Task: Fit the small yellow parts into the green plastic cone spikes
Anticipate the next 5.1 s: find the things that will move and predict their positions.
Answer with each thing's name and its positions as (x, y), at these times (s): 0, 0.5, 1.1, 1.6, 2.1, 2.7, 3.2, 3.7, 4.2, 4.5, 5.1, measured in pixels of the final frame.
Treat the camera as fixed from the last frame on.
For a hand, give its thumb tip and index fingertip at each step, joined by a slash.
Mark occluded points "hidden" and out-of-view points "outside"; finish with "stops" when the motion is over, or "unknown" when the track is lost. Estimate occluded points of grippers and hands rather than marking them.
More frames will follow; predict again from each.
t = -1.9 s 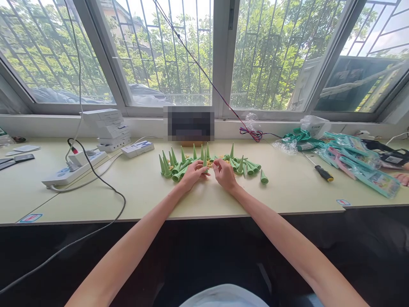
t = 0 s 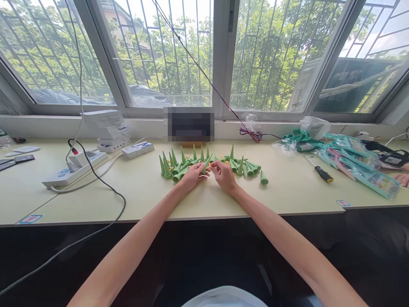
left hand: (207, 164)/(209, 168) (207, 163)/(208, 168) (210, 169)/(211, 164) (210, 170)/(208, 164) (211, 171)/(209, 165) (211, 171)/(210, 165) (212, 171)/(210, 165) (213, 170)/(210, 170) (213, 170)/(210, 170) (213, 171)/(209, 168) (213, 176)/(208, 166)

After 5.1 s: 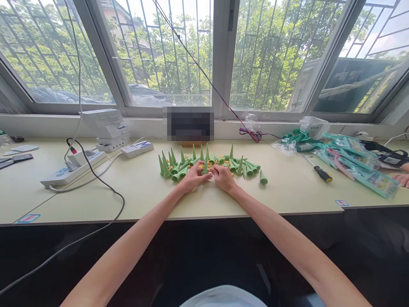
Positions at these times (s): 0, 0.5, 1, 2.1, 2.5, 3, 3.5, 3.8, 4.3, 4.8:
left hand: (212, 176)/(207, 166) (213, 173)/(208, 164) (212, 166)/(210, 165) (209, 165)/(211, 169) (209, 165)/(210, 170) (208, 165)/(210, 170) (207, 163)/(209, 168) (208, 163)/(208, 169) (208, 165)/(208, 170) (209, 167)/(210, 169)

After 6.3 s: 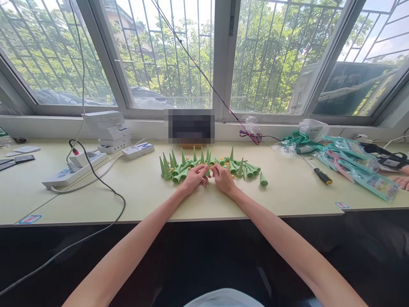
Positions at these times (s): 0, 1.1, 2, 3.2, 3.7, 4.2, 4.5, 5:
left hand: (210, 167)/(211, 170) (210, 166)/(208, 172) (210, 165)/(208, 171) (213, 175)/(211, 167) stops

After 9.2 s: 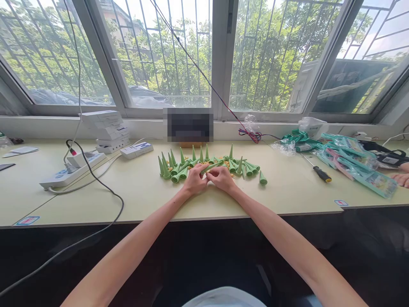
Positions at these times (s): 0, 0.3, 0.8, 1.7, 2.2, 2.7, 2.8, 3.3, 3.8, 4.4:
right hand: (207, 173)/(211, 181) (208, 172)/(209, 179) (207, 171)/(211, 178) (208, 171)/(209, 178) (210, 167)/(211, 173) stops

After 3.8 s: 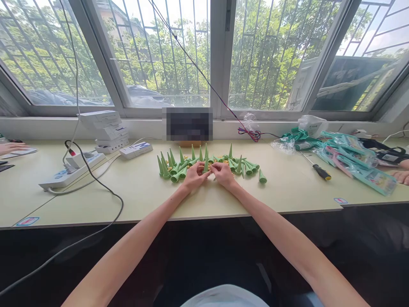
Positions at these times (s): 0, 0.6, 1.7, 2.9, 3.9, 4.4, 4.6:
green plastic cone: (206, 165) (206, 165) (205, 164) (204, 177) stops
left hand: (213, 173)/(208, 167) (212, 173)/(208, 168) (210, 170)/(206, 164) (199, 167)/(200, 168) (201, 169)/(201, 176) (201, 169)/(202, 175) (202, 168)/(204, 172)

